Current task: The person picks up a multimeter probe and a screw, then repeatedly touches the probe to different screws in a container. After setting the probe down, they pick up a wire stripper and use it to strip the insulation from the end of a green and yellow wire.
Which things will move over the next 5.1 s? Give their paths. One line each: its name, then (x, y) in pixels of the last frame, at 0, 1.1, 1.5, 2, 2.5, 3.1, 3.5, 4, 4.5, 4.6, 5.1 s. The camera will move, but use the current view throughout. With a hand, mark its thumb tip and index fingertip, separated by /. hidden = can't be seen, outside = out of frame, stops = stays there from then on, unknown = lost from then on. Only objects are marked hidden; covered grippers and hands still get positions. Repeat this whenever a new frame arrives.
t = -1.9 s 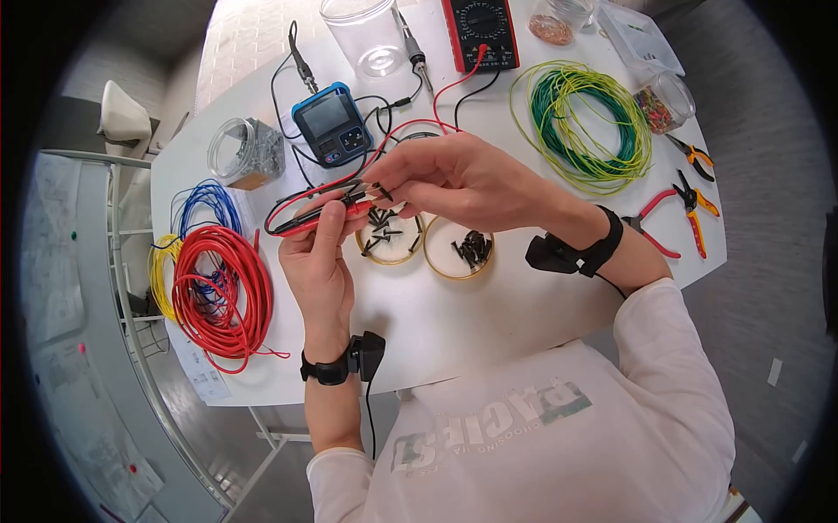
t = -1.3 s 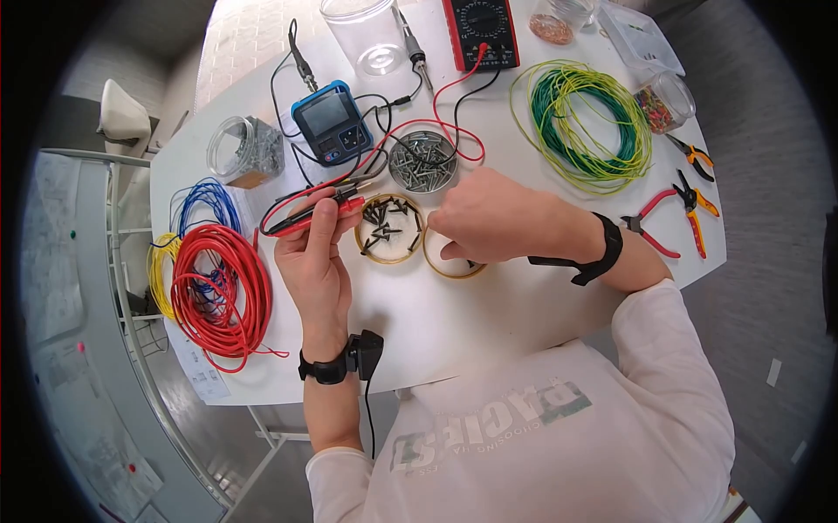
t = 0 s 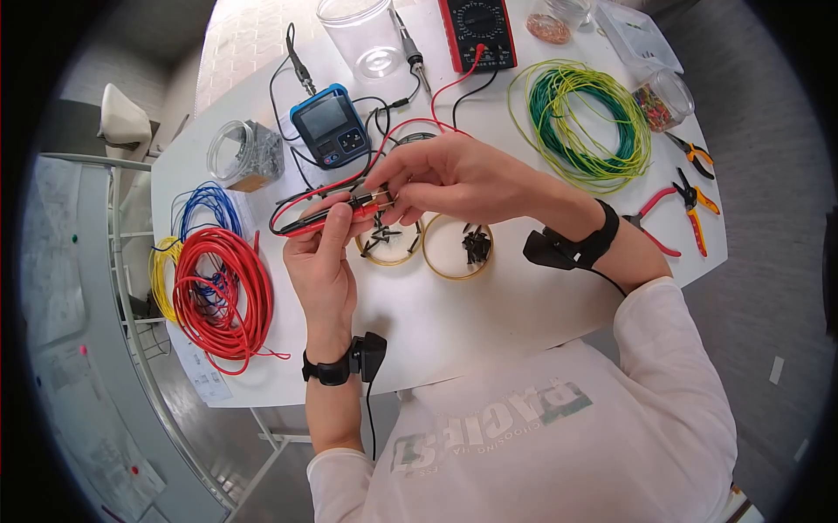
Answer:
left hand: (338, 210)/(345, 192) (329, 207)/(335, 192) (325, 209)/(329, 192) (327, 211)/(330, 194) (332, 210)/(338, 194) (338, 209)/(345, 191) (334, 209)/(340, 191) (326, 209)/(329, 191) stops
right hand: (404, 195)/(374, 194) (408, 196)/(376, 186) (440, 225)/(433, 221) (469, 222)/(470, 217) (410, 195)/(381, 190) (403, 209)/(370, 195) (406, 204)/(366, 184) (446, 228)/(434, 224) (475, 240)/(476, 239) (475, 241)/(474, 240) (434, 216)/(421, 224)

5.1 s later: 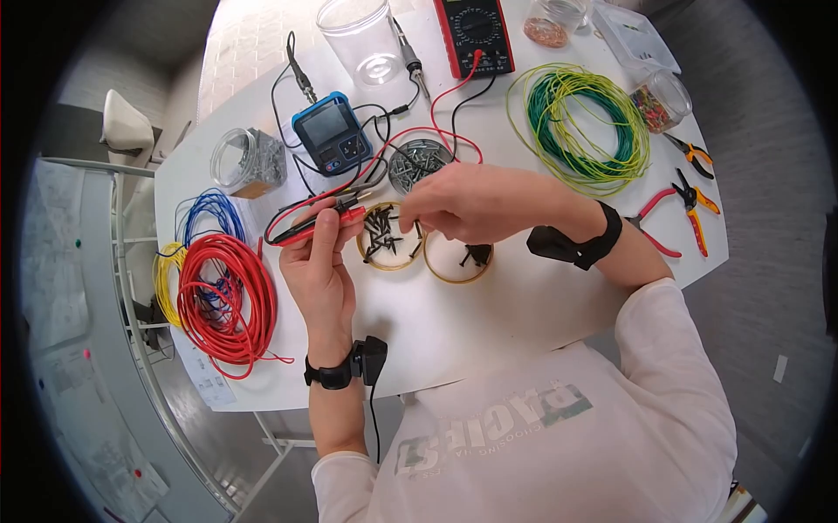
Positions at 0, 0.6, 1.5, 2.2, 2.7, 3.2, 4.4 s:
black screw: hidden (388, 202) hidden (423, 280) stops
left hand: (326, 216)/(329, 199) (340, 215)/(345, 199) (329, 213)/(330, 197) (329, 214)/(331, 198) (324, 217)/(329, 198) (341, 215)/(347, 197) (328, 214)/(333, 197)
right hand: (434, 221)/(421, 230) (407, 214)/(369, 201) (418, 212)/(377, 191) (462, 254)/(459, 246) (415, 209)/(393, 213) (395, 195)/(371, 191) (402, 200)/(366, 183)

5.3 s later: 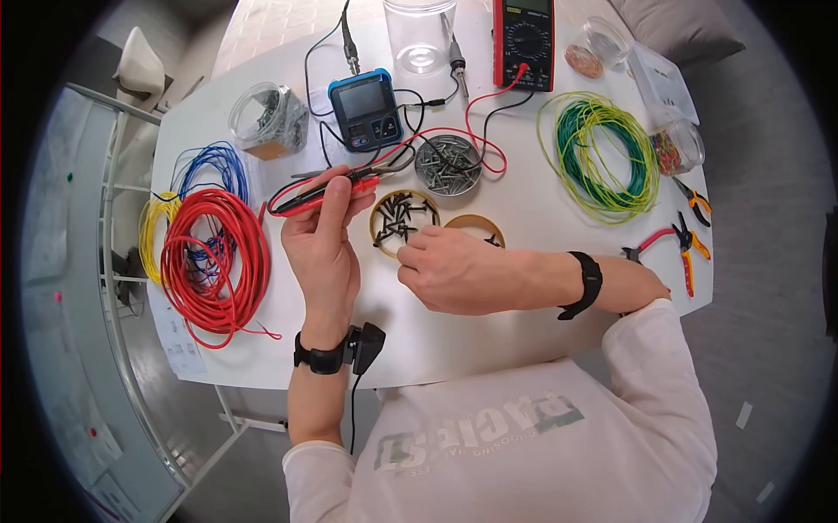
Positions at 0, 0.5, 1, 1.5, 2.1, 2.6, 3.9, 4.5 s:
red and black multimeter probes: (327, 192) (324, 194) (329, 191) (339, 192) (340, 189) (335, 188) (330, 190) (349, 190)
left hand: (336, 185)/(341, 167) (336, 185)/(340, 167) (340, 185)/(345, 167) (351, 185)/(357, 169) (352, 184)/(358, 169) (345, 183)/(350, 167) (335, 183)/(342, 167) (356, 185)/(363, 168)
right hand: (430, 280)/(427, 276) (481, 248)/(483, 236) (477, 257)/(476, 246) (417, 171)/(394, 171) (424, 165)/(388, 158) (434, 168)/(395, 153) (442, 205)/(422, 203) (424, 184)/(395, 169)

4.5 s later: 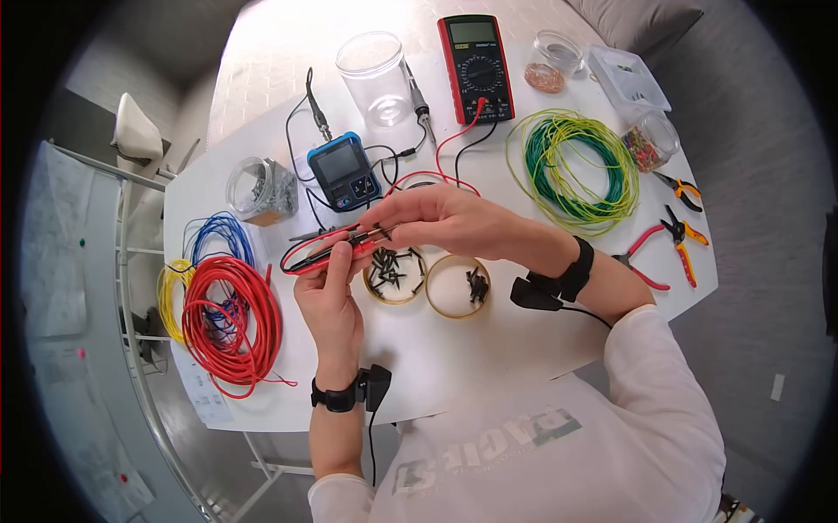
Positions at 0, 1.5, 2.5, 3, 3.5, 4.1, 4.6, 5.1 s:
red and black multimeter probes: (334, 252) (297, 260) (307, 258) (308, 258) (328, 255) (330, 253) (322, 253) (319, 254)
left hand: (339, 247)/(343, 231) (300, 252)/(304, 236) (310, 252)/(315, 234) (315, 252)/(321, 235) (336, 250)/(342, 235) (339, 247)/(343, 231) (329, 247)/(333, 233) unknown
right hand: (393, 240)/(369, 228) (378, 237)/(381, 235) (472, 283)/(468, 280) (463, 279)/(460, 274) (391, 223)/(371, 224) (387, 228)/(360, 221) (394, 234)/(367, 222) (469, 277)/(466, 273)

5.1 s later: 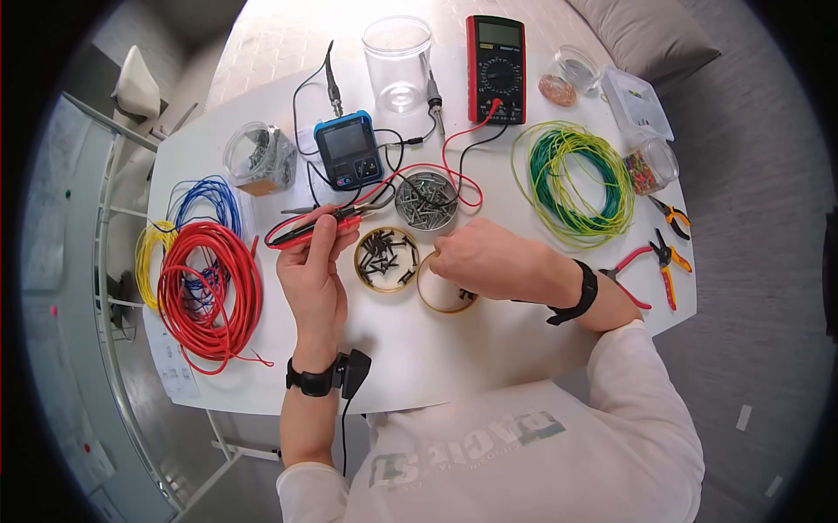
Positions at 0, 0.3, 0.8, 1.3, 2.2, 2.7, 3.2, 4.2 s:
right hand: (464, 272)/(461, 268) (458, 278)/(458, 273) (400, 225)/(380, 221) (402, 229)/(375, 214) (431, 263)/(428, 257) (474, 273)/(473, 270) (431, 254)/(421, 251) (408, 234)/(378, 205)

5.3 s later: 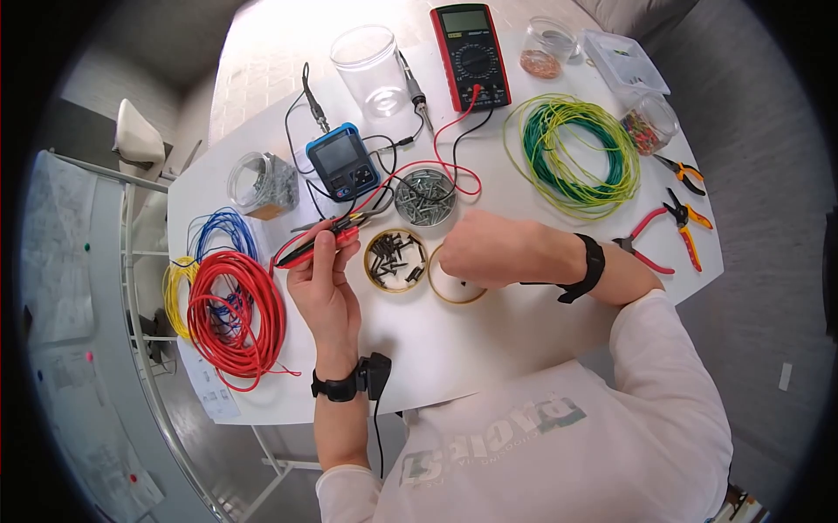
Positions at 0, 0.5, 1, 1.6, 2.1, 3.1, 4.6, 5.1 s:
red and black multimeter probes: hidden (318, 245) (335, 242) (330, 242) (318, 244) stops
black screw: hidden (412, 240) (385, 223) (381, 223) hidden hidden hidden hidden
right hand: (479, 264)/(480, 261) (429, 246)/(413, 244) (399, 231)/(370, 220) (398, 235)/(366, 219) (407, 242)/(383, 226) (442, 256)/(431, 252) (404, 233)/(373, 210) (473, 281)/(469, 277)

